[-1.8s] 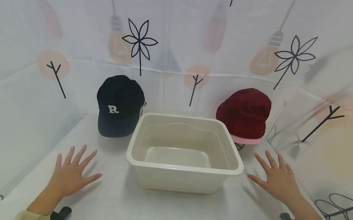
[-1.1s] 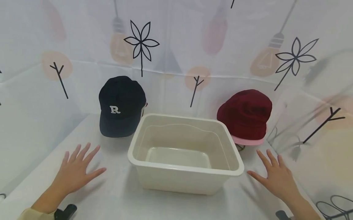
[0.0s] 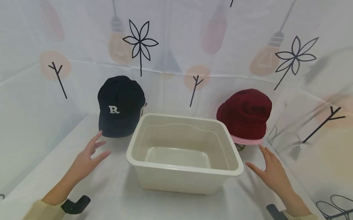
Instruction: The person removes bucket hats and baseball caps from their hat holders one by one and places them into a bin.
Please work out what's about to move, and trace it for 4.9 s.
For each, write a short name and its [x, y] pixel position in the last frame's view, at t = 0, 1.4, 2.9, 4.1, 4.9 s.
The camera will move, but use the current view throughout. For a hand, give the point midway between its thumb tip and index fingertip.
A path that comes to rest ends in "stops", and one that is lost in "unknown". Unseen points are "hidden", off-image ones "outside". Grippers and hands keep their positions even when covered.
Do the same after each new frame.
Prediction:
left hand: [110, 141] [132, 134] [139, 137] stops
right hand: [260, 154] [257, 147] [262, 133] [269, 123] [273, 121]

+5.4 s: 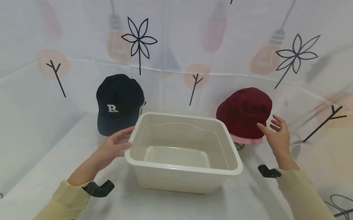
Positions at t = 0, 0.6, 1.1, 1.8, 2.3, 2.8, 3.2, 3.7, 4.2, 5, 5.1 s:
right hand: [273, 119] [272, 116] [272, 114] [273, 114] [271, 112] [273, 109] [272, 108] [270, 107] [270, 108] [275, 102] [276, 101]

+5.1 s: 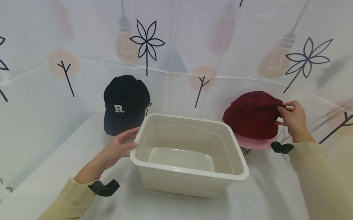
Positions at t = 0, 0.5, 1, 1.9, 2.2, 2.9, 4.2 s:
dark red baseball cap: [254, 115] [255, 111] [261, 101] [259, 94] [253, 96] [238, 107] [196, 129]
right hand: [285, 106] [289, 100] [300, 92] [303, 78] [297, 78] [282, 85] [221, 104]

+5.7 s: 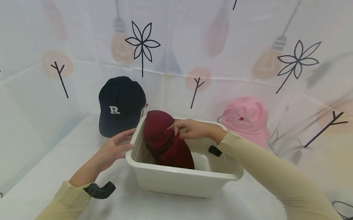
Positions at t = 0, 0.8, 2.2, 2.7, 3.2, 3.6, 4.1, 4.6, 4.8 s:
dark red baseball cap: [165, 141] [158, 150] [165, 152] stops
right hand: [183, 137] [168, 153] [172, 152] [179, 146] [192, 144] [204, 147] [218, 144] [234, 133] [238, 131]

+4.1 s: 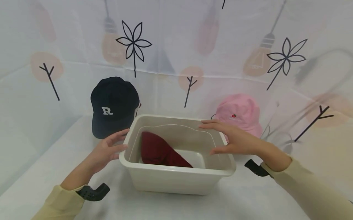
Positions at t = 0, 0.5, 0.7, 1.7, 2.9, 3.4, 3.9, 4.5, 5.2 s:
right hand: [211, 141] [225, 130] [230, 128] [244, 125] [252, 118] [254, 116] [254, 113] [249, 109] [256, 108]

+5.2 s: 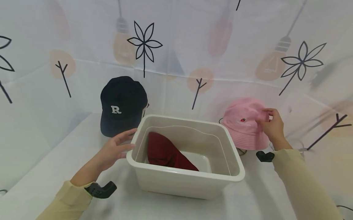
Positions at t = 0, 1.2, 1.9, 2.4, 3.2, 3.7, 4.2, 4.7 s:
pink bucket hat: [246, 123] [247, 123] [251, 119] [253, 112] [254, 101] [251, 98] [247, 98] [235, 105]
right hand: [267, 113] [272, 115] [281, 109] [286, 103] [291, 90] [291, 85] [290, 84] [278, 86]

